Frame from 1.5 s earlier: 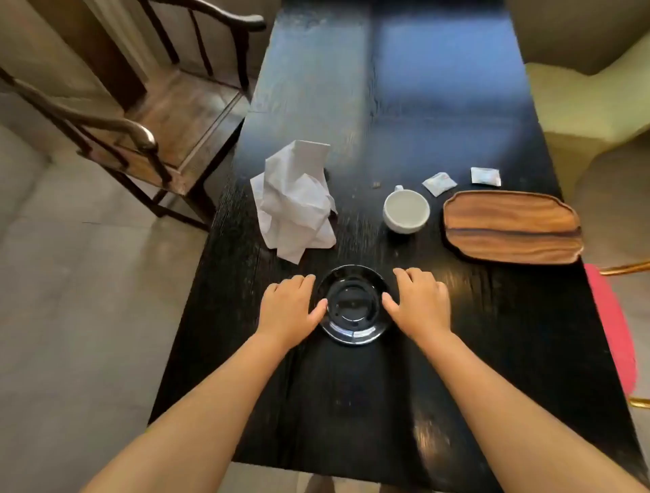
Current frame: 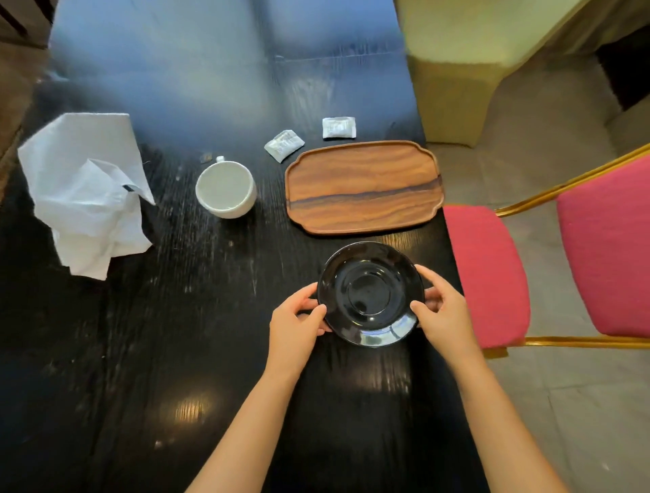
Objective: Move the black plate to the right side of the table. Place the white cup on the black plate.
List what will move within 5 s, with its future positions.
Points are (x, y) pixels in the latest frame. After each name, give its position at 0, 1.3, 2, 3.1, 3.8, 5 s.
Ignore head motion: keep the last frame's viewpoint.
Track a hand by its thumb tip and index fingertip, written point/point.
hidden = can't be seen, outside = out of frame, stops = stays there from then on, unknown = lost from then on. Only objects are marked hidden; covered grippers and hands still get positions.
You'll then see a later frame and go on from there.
black plate: (371, 293) (402, 300) stops
white cup: (225, 189) (225, 189) (229, 189) (394, 248) (409, 290) (409, 293)
left hand: (325, 307)/(324, 280) (273, 265)/(262, 239) (226, 223)/(223, 218) (370, 255)/(369, 237) (390, 294)/(383, 271) (390, 306)/(381, 274)
right hand: (417, 305)/(414, 264) (357, 242)/(364, 206) (257, 213)/(257, 199) (423, 247)/(414, 228) (436, 289)/(432, 269) (440, 289)/(432, 270)

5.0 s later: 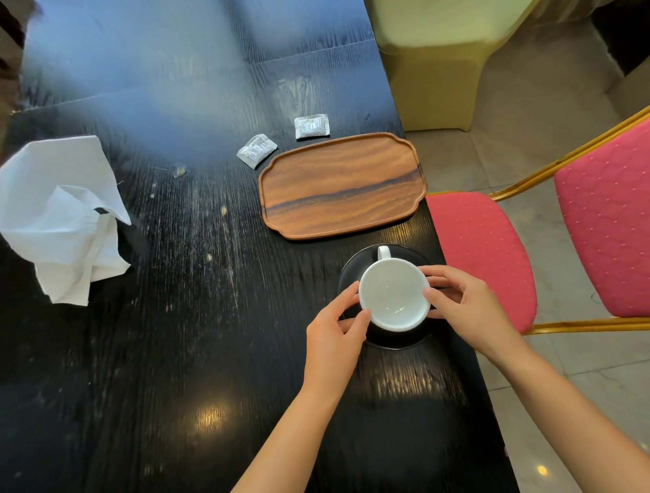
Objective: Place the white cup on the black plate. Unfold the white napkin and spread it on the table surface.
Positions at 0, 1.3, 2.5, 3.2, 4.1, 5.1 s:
white cup: (394, 294) (411, 272) stops
white cloth napkin: (63, 217) (63, 217) (21, 222) outside outside (65, 343)
left hand: (370, 310)/(360, 277) outside outside outside unknown
right hand: (423, 287)/(413, 268) (57, 347)/(35, 292) outside outside unknown

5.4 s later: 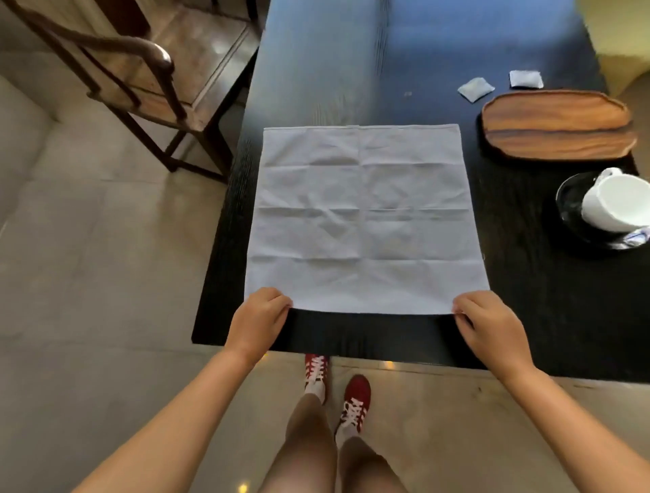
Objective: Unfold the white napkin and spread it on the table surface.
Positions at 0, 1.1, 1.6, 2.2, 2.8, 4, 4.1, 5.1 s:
white cloth napkin: (363, 215) (370, 242) (368, 241) (366, 242) (368, 242) (369, 239) (369, 239) (368, 248)
left hand: (286, 312)/(288, 311) (365, 310)/(360, 277) (289, 266)/(257, 247) (345, 240)/(344, 204) (340, 229)/(335, 195) (323, 206)/(324, 180) (325, 236)/(328, 221) (294, 349)/(296, 346)
right hand: (464, 319)/(462, 319) (383, 310)/(394, 277) (445, 299)/(472, 273) (444, 296)/(472, 270) (426, 231)/(438, 204) (414, 215)/(415, 191) (409, 251)/(408, 233) (442, 367)/(439, 360)

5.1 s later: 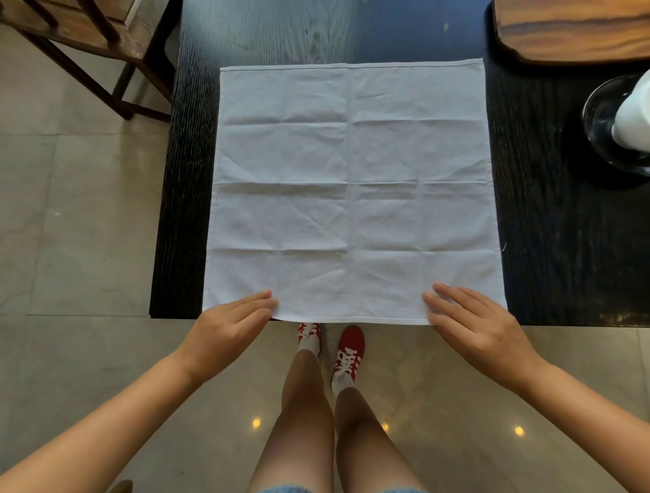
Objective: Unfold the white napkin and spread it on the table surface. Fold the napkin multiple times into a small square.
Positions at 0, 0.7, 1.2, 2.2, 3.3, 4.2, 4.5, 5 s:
white cloth napkin: (350, 190) (352, 177) (348, 162) (354, 191) (357, 223) (353, 220) stops
left hand: (267, 316)/(270, 312) (250, 168)/(260, 166) (258, 97)/(260, 99) (265, 119)/(268, 120) (342, 197)/(338, 160) (308, 257)/(281, 209) (293, 264)/(264, 214) (293, 263)/(263, 214)
right hand: (438, 323)/(435, 315) (450, 159)/(443, 155) (418, 94)/(417, 98) (427, 109)/(427, 113) (420, 182)/(441, 145) (425, 181)/(445, 144) (413, 181)/(440, 145) (363, 251)/(380, 208)

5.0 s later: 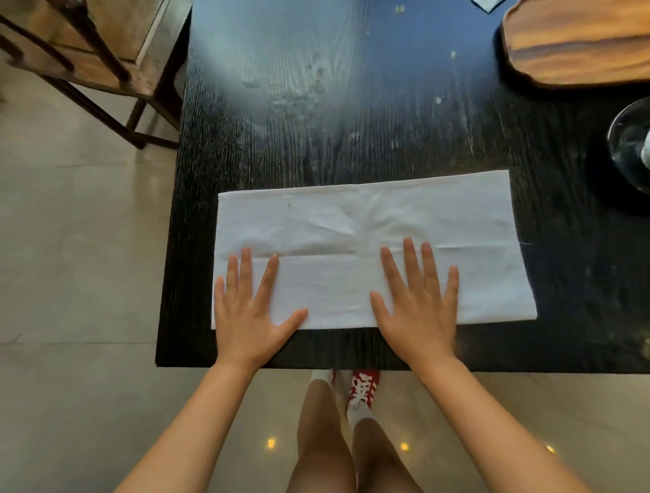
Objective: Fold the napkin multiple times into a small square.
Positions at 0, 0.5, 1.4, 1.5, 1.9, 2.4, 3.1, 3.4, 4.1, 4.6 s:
white cloth napkin: (366, 253) (364, 253) (370, 256) (375, 256) (356, 256) (312, 242) (287, 258) (290, 259) (352, 276) (371, 278)
left hand: (302, 306)/(270, 255) (307, 320)/(275, 260) (458, 321)/(448, 272) (465, 307)/(446, 265) (478, 197)/(468, 203) (280, 201)/(292, 194) (220, 221)/(223, 223) (217, 222)/(219, 223) (284, 238)/(284, 204) (310, 251)/(302, 211)
right hand: (376, 292)/(391, 245) (454, 293)/(480, 248) (529, 295)/(523, 297) (532, 292)/(525, 291) (465, 268)/(460, 273) (269, 266)/(270, 265) (220, 317)/(216, 309) (216, 319)/(216, 319) (294, 336)/(298, 289) (322, 242)/(328, 204)

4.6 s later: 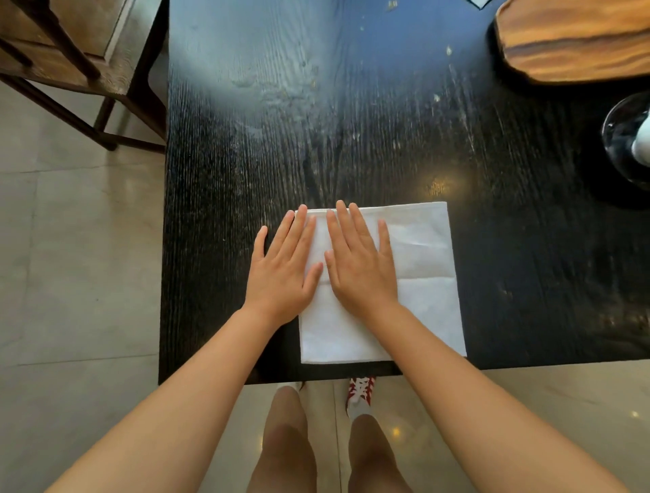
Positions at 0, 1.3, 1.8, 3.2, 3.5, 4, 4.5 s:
left hand: (317, 259)/(305, 218) (383, 340)/(384, 294) (348, 379)/(341, 329) (305, 246)/(310, 243) (303, 243)/(309, 240) (377, 278)/(368, 238) (350, 289)/(335, 244)
right hand: (329, 250)/(332, 209) (422, 318)/(437, 269) (435, 370)/(425, 324) (449, 237)/(445, 240) (446, 237)/(442, 238) (385, 279)/(387, 236) (417, 284)/(418, 234)

